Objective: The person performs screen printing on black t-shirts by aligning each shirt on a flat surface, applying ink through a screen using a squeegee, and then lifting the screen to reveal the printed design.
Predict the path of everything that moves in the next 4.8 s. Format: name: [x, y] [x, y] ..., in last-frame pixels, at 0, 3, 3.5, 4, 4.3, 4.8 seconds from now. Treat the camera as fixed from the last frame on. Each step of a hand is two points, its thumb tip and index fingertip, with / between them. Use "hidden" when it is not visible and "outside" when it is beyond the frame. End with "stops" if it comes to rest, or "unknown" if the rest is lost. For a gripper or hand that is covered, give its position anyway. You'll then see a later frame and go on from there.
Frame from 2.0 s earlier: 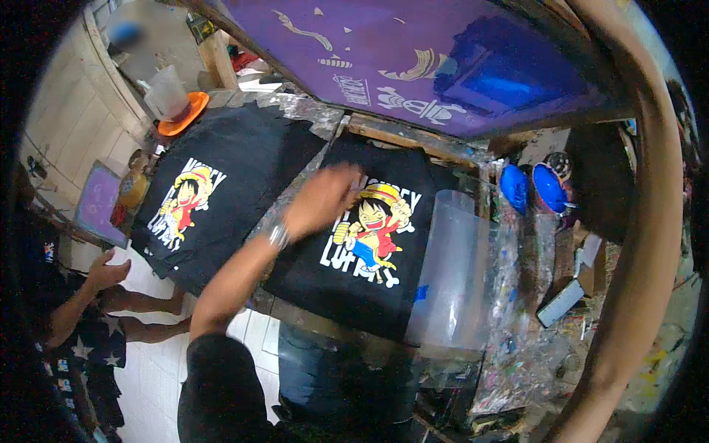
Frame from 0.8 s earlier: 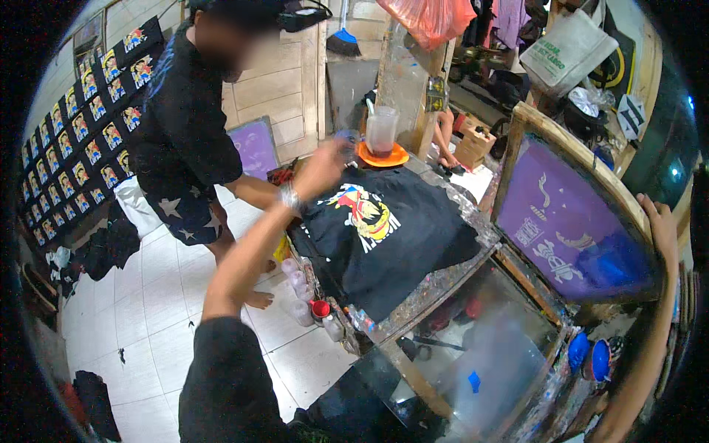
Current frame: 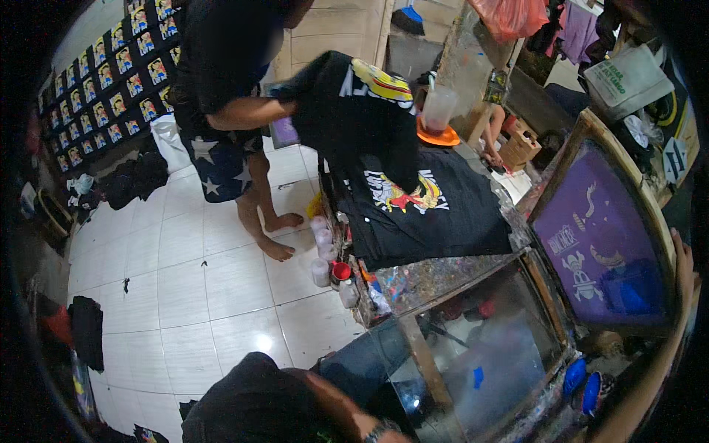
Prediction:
wooden printing screen with purple mesh: [604, 233] hidden hidden [605, 262] [591, 299] [490, 328]
clear plastic sheet with blue mark: [498, 371] [495, 379] [500, 379] [506, 384] [541, 405] [541, 405]
black shirt with cartoon print: [427, 210] [494, 353] [501, 355] [509, 356] stops
left hand: [436, 439]/[459, 433] [474, 352]/[497, 343] [448, 371]/[477, 352] [457, 381]/[479, 368] [525, 309]/[565, 284] [401, 365]/[409, 349]

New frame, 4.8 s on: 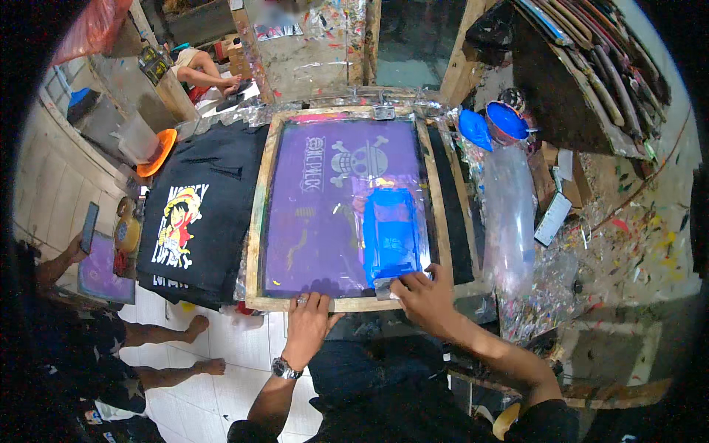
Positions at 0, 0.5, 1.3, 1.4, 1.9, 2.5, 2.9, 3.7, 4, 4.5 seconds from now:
wooden printing screen with purple mesh: [347, 208] [343, 205] [348, 204] [349, 202] [350, 204] [362, 68] [325, 41] [338, 34] [343, 27] [337, 28]
small squeegee: [390, 288] [390, 253] [391, 190] [391, 187] [394, 281] hidden hidden hidden hidden hidden
black shirt with cartoon print: [452, 210] [452, 210] [452, 210] [452, 210] [452, 210] [452, 210] [350, 211] [203, 213] stops
left hand: [341, 315]/[326, 301] [342, 315]/[328, 300] [339, 314]/[325, 303] [339, 314]/[324, 303] [335, 311]/[317, 296] [444, 319]/[446, 287] [296, 282]/[288, 271] [110, 237]/[101, 231] [268, 245]/[255, 218] [406, 319]/[406, 293]
right hand: [403, 287]/[397, 276] [402, 251]/[397, 233] [398, 204]/[393, 191] [399, 198]/[394, 185] [392, 291]/[400, 269] outside/[440, 16] outside outside outside outside

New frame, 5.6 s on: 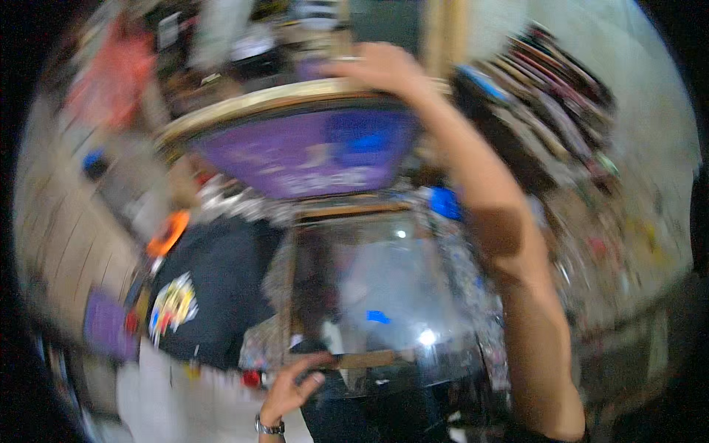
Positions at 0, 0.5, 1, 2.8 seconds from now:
wooden printing screen with purple mesh: [305, 142] [299, 142] [265, 144] [301, 124]
left hand: [314, 383]/[311, 368] [293, 354]/[274, 333] [302, 359]/[281, 340] [216, 357]/[213, 343]
right hand: [321, 66]/[347, 64] [287, 77]/[319, 60] [298, 62]/[284, 54] [337, 37]/[357, 32]

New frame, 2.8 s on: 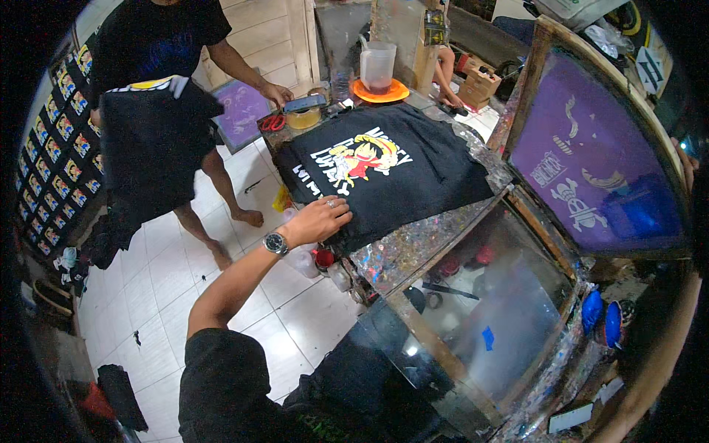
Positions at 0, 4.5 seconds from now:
clear plastic sheet with blue mark: [512, 321] [533, 345]
black shirt with cartoon print: [382, 172] [551, 342]
left hand: [336, 226]/[348, 214] [491, 367]/[505, 352]

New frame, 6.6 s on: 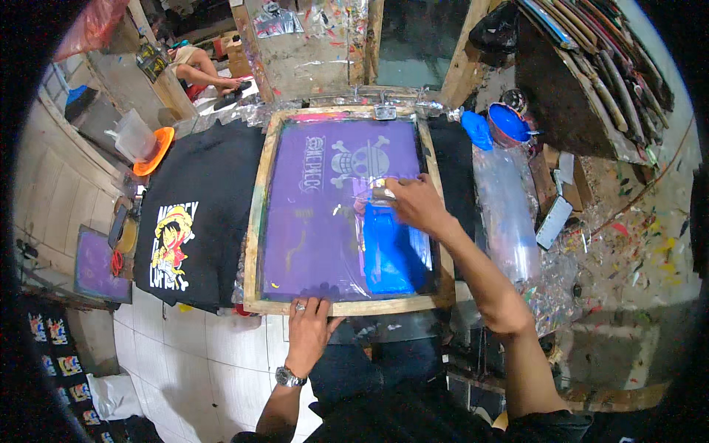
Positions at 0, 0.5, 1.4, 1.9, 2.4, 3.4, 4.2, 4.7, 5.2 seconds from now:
wooden printing screen with purple mesh: [349, 207] [347, 209] [336, 68] [334, 52] [335, 49] hidden hidden [349, 51] [336, 209]
small squeegee: [384, 194] [389, 290] hidden hidden hidden hidden hidden hidden [371, 264]
clear plastic sheet with blue mark: [507, 216] [507, 216] [507, 216] [507, 216] [504, 217] [415, 222] [438, 218] [454, 216] [483, 225]
black shirt with cartoon print: [456, 188] [456, 188] [374, 220] [251, 233] [189, 228] [189, 228] hidden hidden hidden
left hand: [339, 318]/[326, 306] [334, 318]/[319, 300] [316, 310]/[313, 298] [163, 228]/[152, 207] [457, 290]/[471, 268] [371, 273]/[362, 242] unknown
right hand: [390, 210]/[386, 193] [393, 297]/[396, 277] outside outside outside unknown

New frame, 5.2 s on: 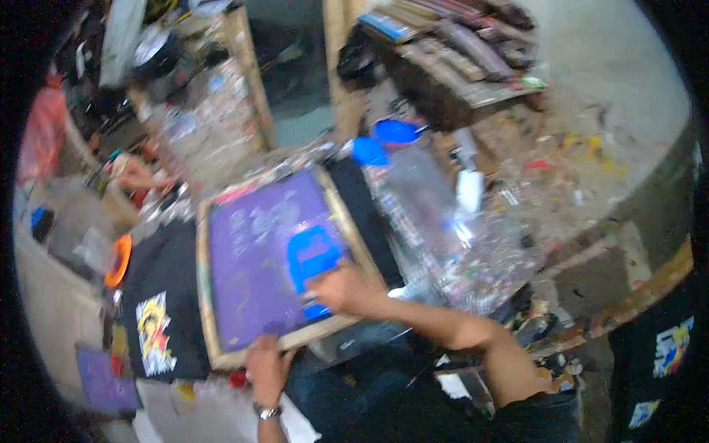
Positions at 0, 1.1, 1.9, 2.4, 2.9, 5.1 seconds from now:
wooden printing screen with purple mesh: [277, 260] [269, 257] [222, 155] [230, 133] [228, 130] hidden
small squeegee: [317, 296] [328, 306] hidden hidden hidden hidden
clear plastic sheet with blue mark: [427, 199] [427, 199] [427, 199] [427, 199] [427, 199] [340, 255]
black shirt with cartoon print: [366, 216] [366, 216] [309, 256] [270, 302] [179, 297] [178, 287]
black shirt with cartoon print: hidden hidden hidden [312, 221] [312, 221] [310, 253]
left hand: [292, 352]/[275, 339] [295, 344]/[273, 335] [309, 324]/[307, 314] [213, 322]/[193, 305] [90, 293]/[79, 282] [327, 316]/[305, 295]
right hand: [318, 304]/[315, 292] [329, 315]/[337, 293] [219, 72]/[267, 62] [258, 50]/[274, 31] [247, 47]/[276, 35] unknown

